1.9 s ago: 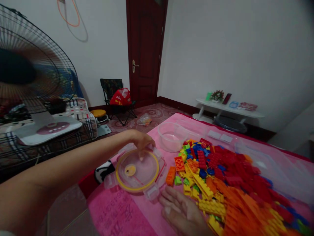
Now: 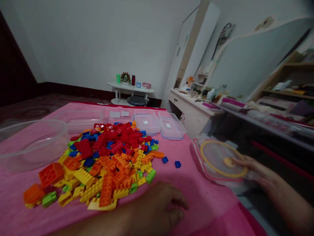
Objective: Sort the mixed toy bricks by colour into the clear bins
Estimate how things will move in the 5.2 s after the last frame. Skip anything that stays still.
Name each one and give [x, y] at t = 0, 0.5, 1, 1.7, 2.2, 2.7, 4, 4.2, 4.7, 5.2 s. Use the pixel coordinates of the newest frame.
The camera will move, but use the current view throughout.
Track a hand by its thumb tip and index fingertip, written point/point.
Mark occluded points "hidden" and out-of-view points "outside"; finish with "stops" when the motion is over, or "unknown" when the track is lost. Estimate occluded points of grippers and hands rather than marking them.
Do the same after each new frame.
stack of clear lids with yellow-rimmed round lid: [221, 161] [187, 160] [181, 150] stops
pile of mixed toy bricks: [103, 161] [103, 161] [103, 161] [116, 160] [117, 160] [118, 160] [122, 161] [122, 162] [118, 160] [117, 159]
left hand: [181, 217]/[190, 210] [157, 234]/[161, 231] [84, 151]/[94, 147] [105, 159]/[106, 149] unknown
right hand: [230, 158]/[224, 154] [195, 154]/[191, 148] [128, 147]/[120, 137] [114, 148]/[114, 134] unknown

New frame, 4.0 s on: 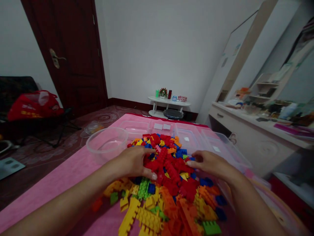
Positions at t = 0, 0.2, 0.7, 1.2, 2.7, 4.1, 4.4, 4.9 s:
pile of mixed toy bricks: [164, 182] [164, 183] [162, 180] [160, 179] [160, 172] [164, 181] stops
left hand: [156, 178]/[155, 151] [156, 171]/[149, 148] [166, 179]/[159, 148] [159, 137]/[158, 135] [163, 151]/[162, 146] [160, 148]/[159, 151] stops
right hand: [186, 162]/[189, 157] [180, 157]/[183, 154] [170, 156]/[167, 147] [174, 137]/[174, 137] [156, 140]/[156, 138] unknown

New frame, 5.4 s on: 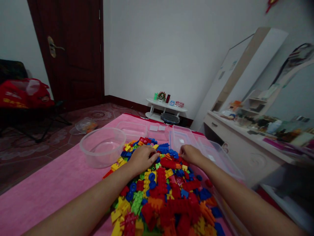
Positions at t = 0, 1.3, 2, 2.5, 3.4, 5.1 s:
pile of mixed toy bricks: [161, 189] [161, 189] [161, 189] [161, 189] [161, 189] [157, 199]
large clear rectangular bin: [219, 159] [219, 159] [215, 159] stops
left hand: [158, 155]/[156, 158] [156, 152]/[157, 151] [156, 154]/[155, 157] [156, 153]/[155, 157] [156, 154]/[155, 158] [151, 145]/[152, 150]
right hand: [181, 156]/[181, 156] [166, 140]/[162, 136] [221, 179]/[216, 175] [214, 172]/[215, 172] [197, 153]/[195, 145] outside/[152, 224]

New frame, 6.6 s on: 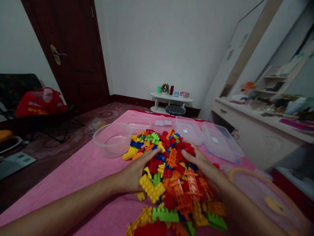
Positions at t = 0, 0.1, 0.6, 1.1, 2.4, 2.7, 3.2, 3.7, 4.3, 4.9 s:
pile of mixed toy bricks: [171, 176] [171, 177] [169, 181] [162, 179] [164, 179] [164, 180] [161, 175] [162, 171] [166, 176] [166, 176]
left hand: [157, 191]/[160, 149] [158, 187]/[164, 147] outside/[143, 185] [147, 157]/[154, 150] [163, 155]/[164, 144] [138, 188]/[148, 151] [142, 219]/[155, 173] [139, 150]/[148, 136] [131, 140]/[125, 143] [170, 160]/[175, 144]
right hand: [183, 148]/[182, 140] [182, 148]/[180, 135] outside/[211, 192] [182, 173]/[180, 147] [174, 146]/[170, 140] [194, 211]/[191, 165] [178, 206]/[181, 168] [181, 155]/[183, 136] [166, 179]/[163, 160] [189, 160]/[181, 151]

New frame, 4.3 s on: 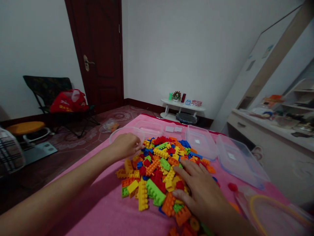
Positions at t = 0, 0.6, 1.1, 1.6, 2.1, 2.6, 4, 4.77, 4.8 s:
flat orange brick: hidden hidden hidden [187, 150] [172, 134] hidden [177, 135] stops
left hand: [144, 144]/[138, 147] [182, 171]/[188, 155] [183, 169]/[176, 161] [190, 156]/[189, 146] [175, 135]/[173, 134] [174, 129]/[173, 122] [170, 147]/[174, 143] [183, 152]/[185, 150] [183, 152]/[185, 151]
right hand: [178, 191]/[175, 170] [202, 174]/[194, 164] [201, 147]/[201, 145] [194, 147]/[193, 146] [196, 148]/[195, 147] [199, 146]/[197, 147] [191, 167]/[184, 158] [201, 187]/[196, 178] [200, 189]/[195, 179]

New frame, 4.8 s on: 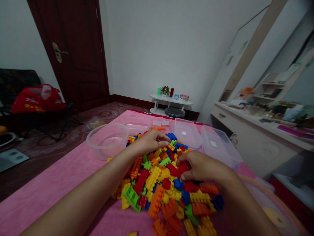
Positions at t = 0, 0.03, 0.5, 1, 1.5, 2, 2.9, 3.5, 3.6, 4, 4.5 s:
handful of small red bricks: [183, 168] [183, 169] [182, 146] [156, 135] [132, 124] stops
handful of small orange bricks: hidden hidden hidden hidden hidden [166, 158] [157, 159] [173, 144] [173, 144] [173, 145] [177, 145]
left hand: [168, 144]/[170, 143] [168, 145]/[170, 143] [177, 146]/[174, 136] [163, 128]/[166, 126] [160, 131]/[159, 126] [159, 151]/[162, 149] [155, 151]/[161, 149] [169, 140]/[171, 139] [169, 142]/[171, 138] [167, 144]/[171, 136] [166, 142]/[173, 134]
right hand: [184, 176]/[180, 168] [184, 177]/[180, 169] [178, 151]/[175, 150] [176, 141]/[176, 129] [177, 145]/[174, 140] [166, 161]/[166, 157] [155, 163]/[151, 151] [173, 138]/[172, 140] [172, 140]/[171, 139] [171, 142]/[171, 142] [174, 142]/[173, 139]

